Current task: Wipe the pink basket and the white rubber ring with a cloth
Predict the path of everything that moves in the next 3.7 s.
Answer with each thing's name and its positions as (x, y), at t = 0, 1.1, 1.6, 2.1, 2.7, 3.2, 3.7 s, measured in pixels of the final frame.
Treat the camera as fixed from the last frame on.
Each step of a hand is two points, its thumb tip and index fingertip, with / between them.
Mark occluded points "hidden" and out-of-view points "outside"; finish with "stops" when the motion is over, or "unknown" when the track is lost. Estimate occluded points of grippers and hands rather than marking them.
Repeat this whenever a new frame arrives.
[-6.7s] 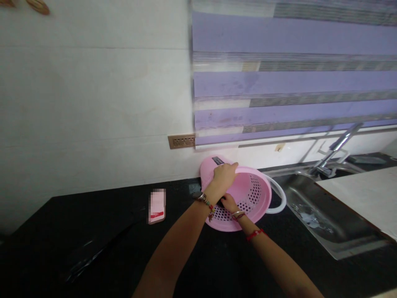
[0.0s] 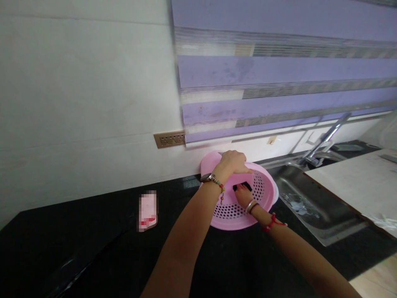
pink perforated basket: (239, 196) (240, 196) (242, 196) (248, 194) (233, 199) (225, 200) (216, 203)
black cloth: (243, 186) hidden (234, 197) (249, 186) (259, 189) (256, 200) (223, 205)
left hand: (255, 172)/(242, 165) (255, 170)/(241, 165) (258, 174)/(244, 166) (256, 173)/(243, 166) (240, 183)/(238, 166) (204, 185)/(211, 169) (213, 173)/(219, 170)

